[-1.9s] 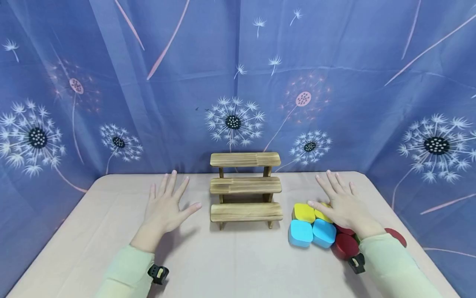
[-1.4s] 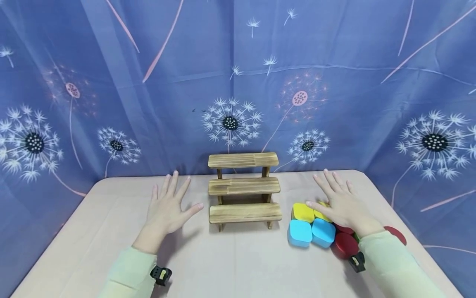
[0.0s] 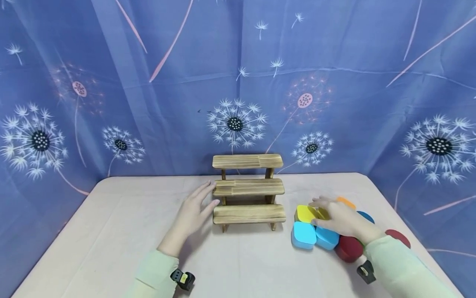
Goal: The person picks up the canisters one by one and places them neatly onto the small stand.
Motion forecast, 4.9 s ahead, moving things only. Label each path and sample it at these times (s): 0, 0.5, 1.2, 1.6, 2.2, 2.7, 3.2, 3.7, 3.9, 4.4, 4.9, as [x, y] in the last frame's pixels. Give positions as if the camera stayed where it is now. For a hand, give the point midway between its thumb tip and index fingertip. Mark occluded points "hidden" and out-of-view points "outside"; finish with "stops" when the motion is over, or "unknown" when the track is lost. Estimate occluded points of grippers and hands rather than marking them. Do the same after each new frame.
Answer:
yellow square canister: [306, 215] [306, 215] [303, 211] [303, 211] [308, 202] [308, 194] [305, 182] [300, 173] [295, 169] [282, 162] [268, 158]
right hand: [313, 215] [313, 216] [307, 211] [306, 211] [310, 202] [310, 194] [308, 180] [303, 171] [298, 167] [285, 159] [270, 155]

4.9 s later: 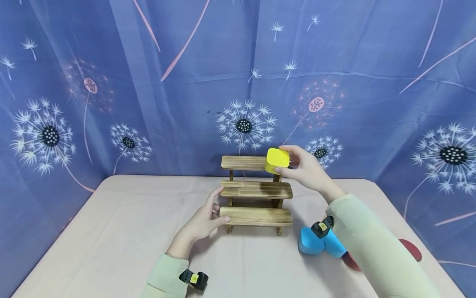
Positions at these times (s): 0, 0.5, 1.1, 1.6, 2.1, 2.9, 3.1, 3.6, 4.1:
yellow square canister: [277, 161] [265, 159] [252, 158] [242, 154] [234, 154] [228, 157] stops
right hand: [280, 158] [268, 156] [254, 154] [245, 151] [237, 150] [232, 151] [232, 151] [239, 152] [253, 159]

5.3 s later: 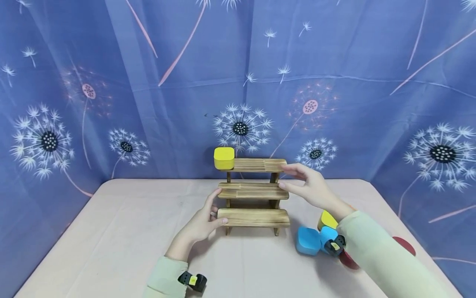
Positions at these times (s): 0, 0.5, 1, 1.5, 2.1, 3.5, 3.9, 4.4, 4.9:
yellow square canister: [328, 221] [328, 221] [328, 221] [328, 221] [328, 221] [324, 217] [324, 216] [322, 214] [319, 207]
right hand: [284, 176] [299, 184] [310, 192] [321, 202] [328, 212] [322, 212] [322, 214] [320, 210] [318, 202]

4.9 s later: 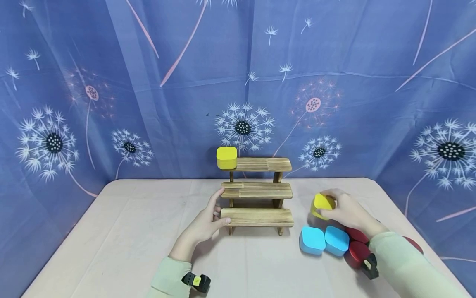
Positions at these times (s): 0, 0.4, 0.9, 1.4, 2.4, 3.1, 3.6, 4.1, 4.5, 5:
yellow square canister: [323, 206] [322, 200] [319, 191] [315, 184] [298, 175] [288, 168] [280, 165] [273, 160] [267, 159] [259, 156]
right hand: [322, 201] [320, 195] [316, 186] [312, 178] [298, 169] [287, 162] [281, 158] [274, 155] [269, 153] [261, 150]

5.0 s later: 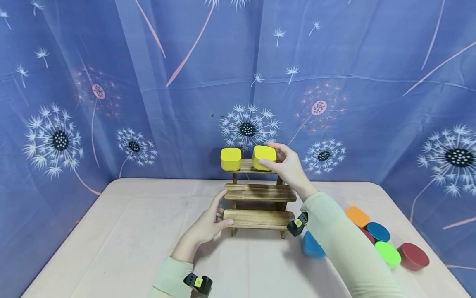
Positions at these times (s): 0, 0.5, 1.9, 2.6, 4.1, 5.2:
yellow square canister: [264, 158] [259, 157] [253, 161] stops
right hand: [266, 152] [261, 150] [254, 154] [253, 153] [276, 159] [295, 184]

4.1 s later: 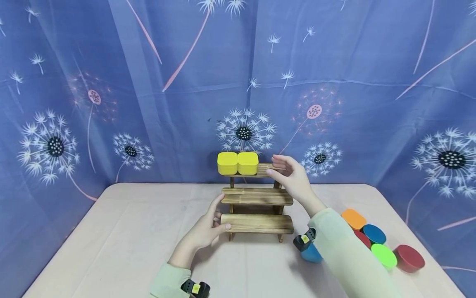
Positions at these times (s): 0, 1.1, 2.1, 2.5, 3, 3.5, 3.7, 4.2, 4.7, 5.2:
light blue square canister: [311, 251] [311, 251] [311, 251] [311, 251] [311, 251] [311, 251] [312, 249] [313, 249] [313, 244] [312, 236]
right hand: [272, 162] [291, 187] [309, 213] [312, 225] [314, 238] [314, 244] [315, 246] [315, 246] [315, 239] [316, 231]

